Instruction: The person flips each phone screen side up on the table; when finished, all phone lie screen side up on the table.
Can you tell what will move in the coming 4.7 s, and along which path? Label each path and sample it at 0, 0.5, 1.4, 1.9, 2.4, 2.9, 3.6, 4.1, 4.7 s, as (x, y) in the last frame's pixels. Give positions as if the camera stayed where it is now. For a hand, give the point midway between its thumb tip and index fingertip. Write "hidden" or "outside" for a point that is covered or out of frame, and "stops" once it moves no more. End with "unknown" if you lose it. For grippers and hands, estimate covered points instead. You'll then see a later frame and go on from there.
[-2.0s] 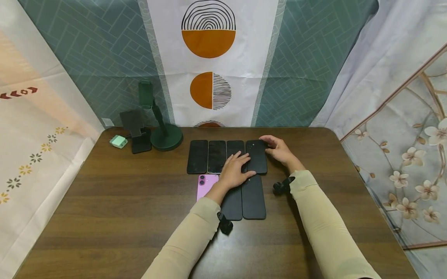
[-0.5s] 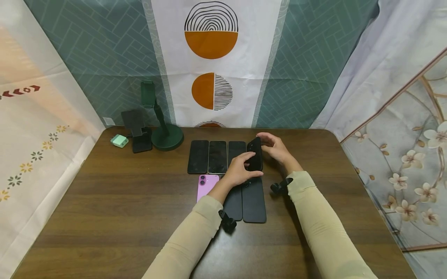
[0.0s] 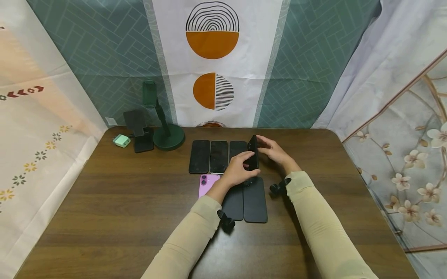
left hand: (255, 161) (253, 159) (248, 159) (247, 162) (249, 164) (249, 164) (248, 163) (240, 158) (217, 168)
right hand: (255, 142) (253, 142) (252, 144) (253, 145) (254, 146) (255, 147) (258, 147) (258, 143) (247, 150)

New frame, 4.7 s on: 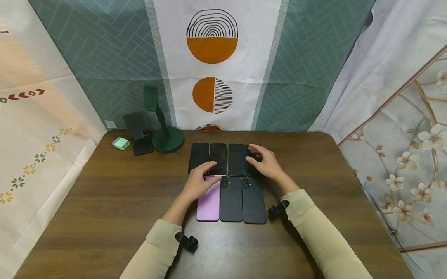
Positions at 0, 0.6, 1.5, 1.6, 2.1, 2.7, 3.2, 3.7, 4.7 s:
pink smartphone: (209, 200) (209, 200) (203, 212) (203, 213) (206, 213) (207, 211) (207, 209) (209, 206) (212, 200)
left hand: (216, 170) (204, 190) (207, 207) (206, 207) (206, 209) (206, 210) (206, 209) (207, 209) (211, 208)
right hand: (245, 152) (228, 168) (214, 185) (214, 184) (213, 185) (212, 184) (214, 183) (215, 183) (212, 177)

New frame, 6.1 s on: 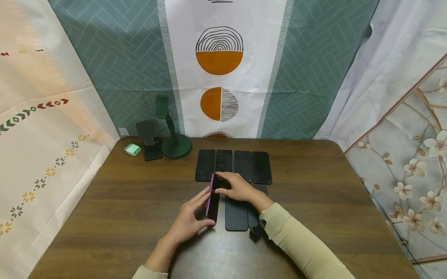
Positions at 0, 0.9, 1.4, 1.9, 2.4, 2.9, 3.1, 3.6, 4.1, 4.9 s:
left hand: (211, 208) (207, 211) (207, 211) (223, 207) (234, 213) (236, 217) (235, 216) (238, 217) (238, 215) (236, 212)
right hand: (213, 182) (214, 188) (216, 187) (228, 185) (237, 189) (238, 192) (239, 191) (240, 191) (239, 189) (239, 186)

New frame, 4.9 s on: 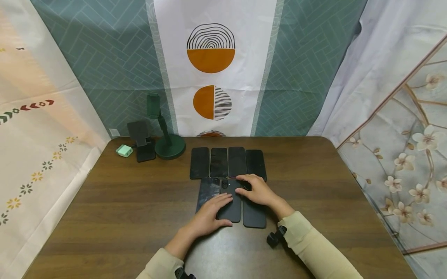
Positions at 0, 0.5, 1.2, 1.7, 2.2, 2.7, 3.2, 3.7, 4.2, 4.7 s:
left hand: (231, 211) (231, 209) (232, 208) (233, 206) (236, 202) (235, 206) (234, 205) (232, 205) stops
right hand: (234, 184) (234, 181) (238, 177) (237, 179) (236, 179) (233, 179) (236, 177) (234, 179) (233, 176) (230, 176)

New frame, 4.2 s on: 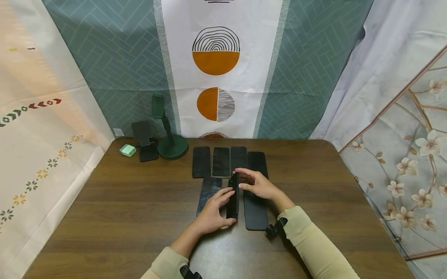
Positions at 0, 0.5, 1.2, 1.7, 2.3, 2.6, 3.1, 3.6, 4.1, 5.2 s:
right hand: (235, 177) (233, 177) (230, 179) (229, 183) (230, 185) (230, 186) (230, 186) (231, 187) (230, 188) (239, 190)

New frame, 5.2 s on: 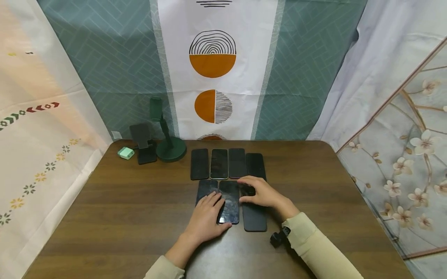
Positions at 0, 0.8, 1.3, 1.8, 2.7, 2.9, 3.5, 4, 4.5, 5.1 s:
black smartphone: (254, 212) (254, 208) (254, 208) (254, 204) (254, 204) (253, 204) (255, 201) stops
left hand: (228, 213) (251, 222) (251, 220) (250, 216) (248, 215) (247, 214) (247, 209) (246, 211) (247, 211) (250, 208)
right hand: (237, 191) (250, 190) (251, 189) (253, 187) (261, 187) (260, 186) (263, 186) (261, 184) (260, 183) (254, 180)

